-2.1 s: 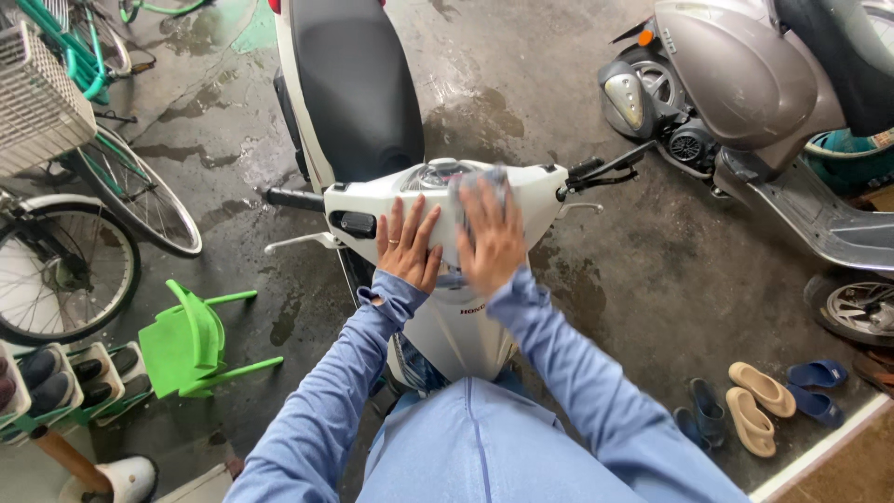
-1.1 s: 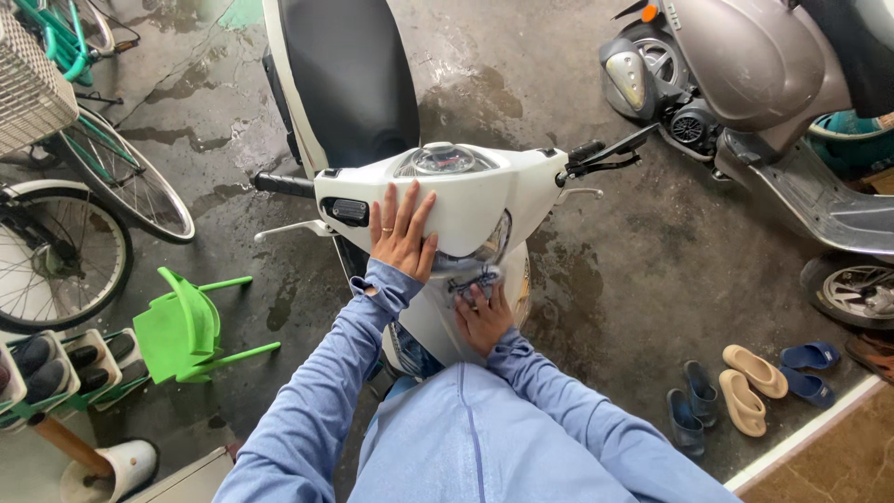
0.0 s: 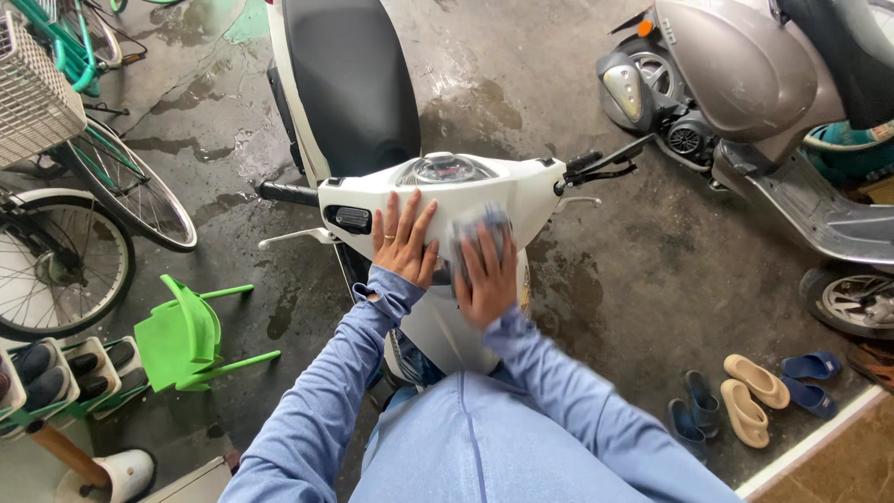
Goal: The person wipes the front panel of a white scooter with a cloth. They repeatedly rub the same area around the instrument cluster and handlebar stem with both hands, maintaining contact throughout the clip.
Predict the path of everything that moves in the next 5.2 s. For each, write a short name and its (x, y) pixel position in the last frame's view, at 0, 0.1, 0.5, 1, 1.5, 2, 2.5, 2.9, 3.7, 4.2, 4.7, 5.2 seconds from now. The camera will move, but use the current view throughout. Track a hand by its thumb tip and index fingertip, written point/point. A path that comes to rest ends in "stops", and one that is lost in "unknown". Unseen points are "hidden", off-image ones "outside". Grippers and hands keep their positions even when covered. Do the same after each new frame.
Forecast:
folded grey-blue cloth: (479, 235) (479, 276) (490, 223) (527, 191) (515, 235) (523, 187) (484, 206) (480, 186) (481, 191) (477, 266) (480, 282) (475, 272)
right hand: (458, 269)/(459, 236) (457, 307)/(462, 276) (467, 256)/(474, 217) (509, 205)/(522, 171) (501, 248)/(526, 221) (507, 200)/(516, 167) (462, 237)/(461, 198) (459, 219)/(459, 180) (456, 220)/(461, 180) (455, 299)/(455, 268) (453, 311)/(460, 283) (452, 300)/(457, 267)

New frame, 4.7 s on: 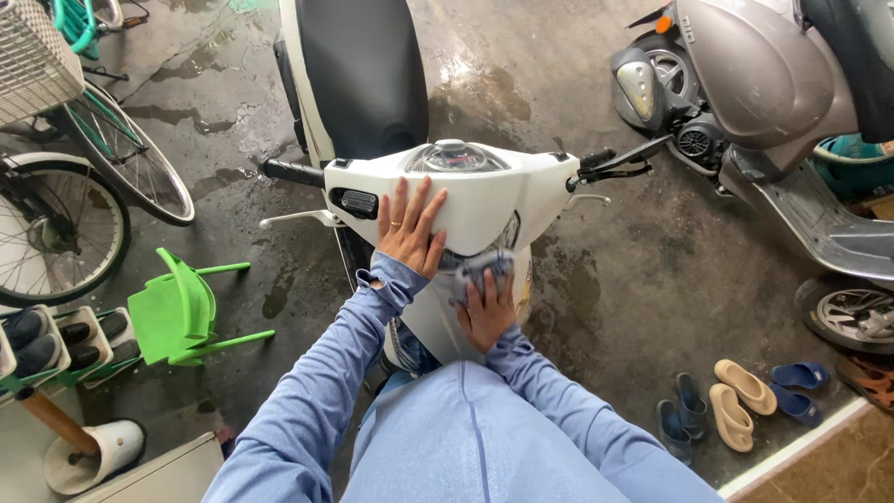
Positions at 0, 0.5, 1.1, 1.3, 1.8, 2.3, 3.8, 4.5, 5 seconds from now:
folded grey-blue cloth: (485, 277) (481, 266) (485, 235) (499, 199) (522, 195) (532, 215) (491, 181) (481, 288) (484, 257)
right hand: (455, 304)/(464, 276) (455, 293)/(463, 260) (459, 273)/(464, 238) (472, 223)/(480, 184) (495, 212)/(515, 173) (523, 225)/(542, 195) (463, 214)/(469, 172) (454, 311)/(455, 288) (459, 290)/(463, 258)

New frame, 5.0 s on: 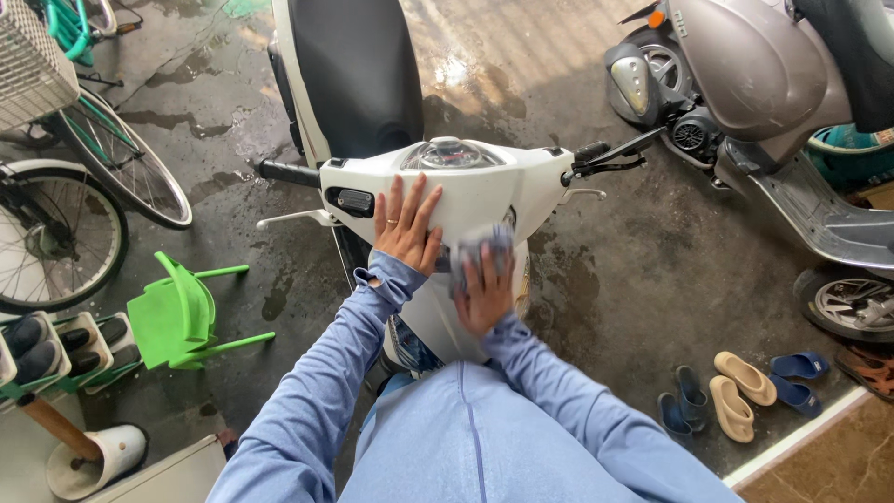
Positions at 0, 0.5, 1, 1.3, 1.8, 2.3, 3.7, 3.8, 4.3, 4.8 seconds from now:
folded grey-blue cloth: (482, 253) (486, 180) (476, 176) (477, 245) (503, 183) (519, 214) (465, 205) (464, 205) (455, 212) (454, 224)
left hand: (441, 230)/(440, 188) (444, 229)/(442, 186) (443, 228)/(441, 187) (442, 230)/(440, 188) (443, 229)/(441, 187) (442, 230)/(441, 189) (459, 207)/(450, 180) (470, 204)/(456, 176) (476, 235)/(470, 190) (472, 249)/(481, 214)
right hand: (457, 286)/(460, 254) (466, 220)/(468, 178) (457, 204)/(457, 167) (453, 277)/(456, 243) (479, 205)/(488, 160) (498, 228)/(519, 190) (471, 234)/(489, 203) (467, 234)/(488, 205) (497, 215)/(497, 179) (493, 222)/(492, 184)

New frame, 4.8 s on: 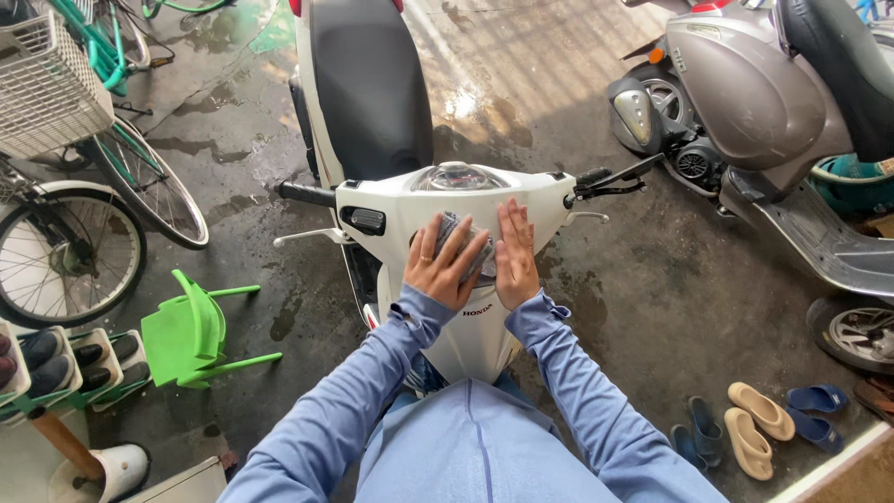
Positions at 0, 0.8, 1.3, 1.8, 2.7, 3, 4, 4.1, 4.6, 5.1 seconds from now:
folded grey-blue cloth: (461, 242) (379, 214) (364, 207) (351, 199) (349, 200) (427, 195) (451, 243) (456, 240) (454, 199) (460, 226)
left hand: (478, 266)/(488, 233) (392, 229)/(398, 194) (388, 209)/(377, 186) (369, 201)/(359, 179) (371, 203)/(361, 181) (451, 207)/(442, 174) (476, 272)/(481, 235) (478, 265)/(489, 226) (485, 224)/(485, 183) (484, 242)/(486, 205)

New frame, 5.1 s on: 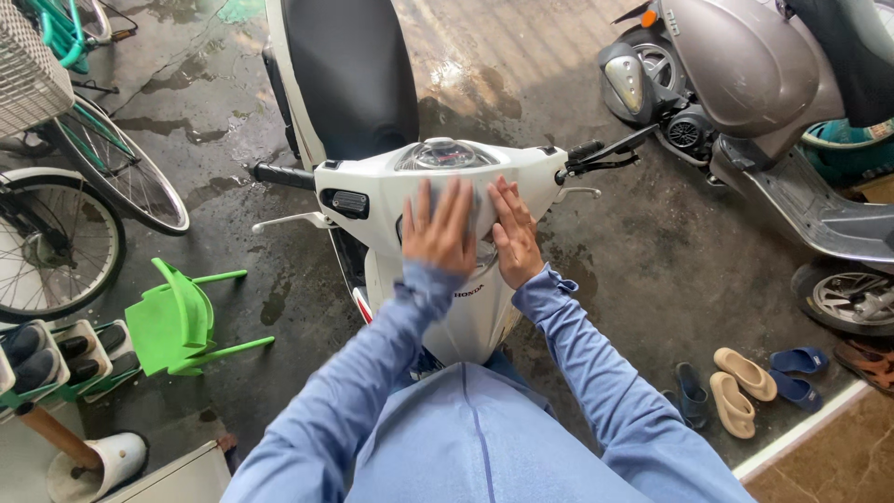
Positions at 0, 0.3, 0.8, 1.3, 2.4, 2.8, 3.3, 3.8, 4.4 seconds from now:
folded grey-blue cloth: (447, 207) (453, 267) (447, 206) (441, 192) (424, 173) (389, 200) (327, 181) (355, 190) (372, 198)
left hand: (472, 222)/(473, 184) (468, 281)/(485, 262) (478, 225)/(478, 185) (468, 209)/(460, 168) (452, 196)/(444, 147) (412, 219)/(410, 184) (348, 191)/(340, 163) (382, 208)/(375, 179) (395, 204)/(387, 179)

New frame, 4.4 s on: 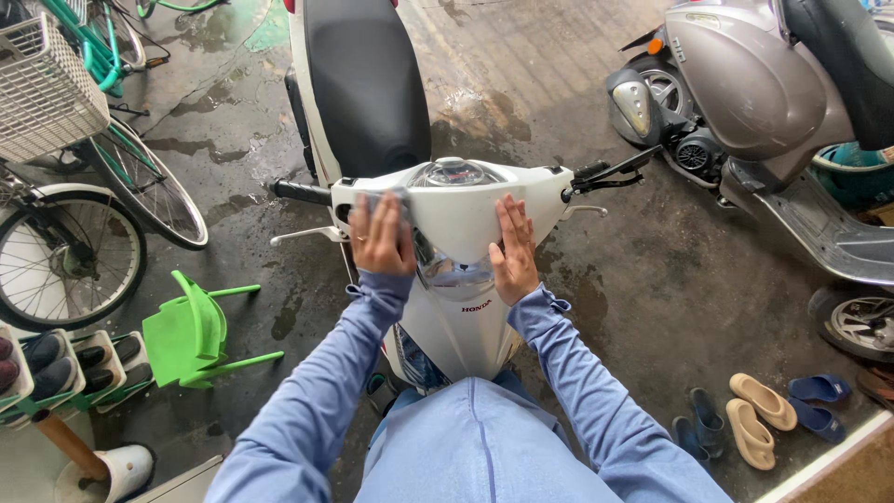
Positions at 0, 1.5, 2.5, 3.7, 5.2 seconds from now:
folded grey-blue cloth: (384, 214) (455, 236) (450, 281) (370, 207) (496, 222)
left hand: (406, 219)/(399, 196) (481, 260)/(486, 220) (463, 306)/(479, 290) (387, 219)/(385, 194) (443, 245)/(441, 204)
right hand: (491, 247)/(496, 202) (500, 242)/(497, 202) (502, 244)/(496, 202) (496, 247)/(495, 204) (478, 251)/(480, 212)

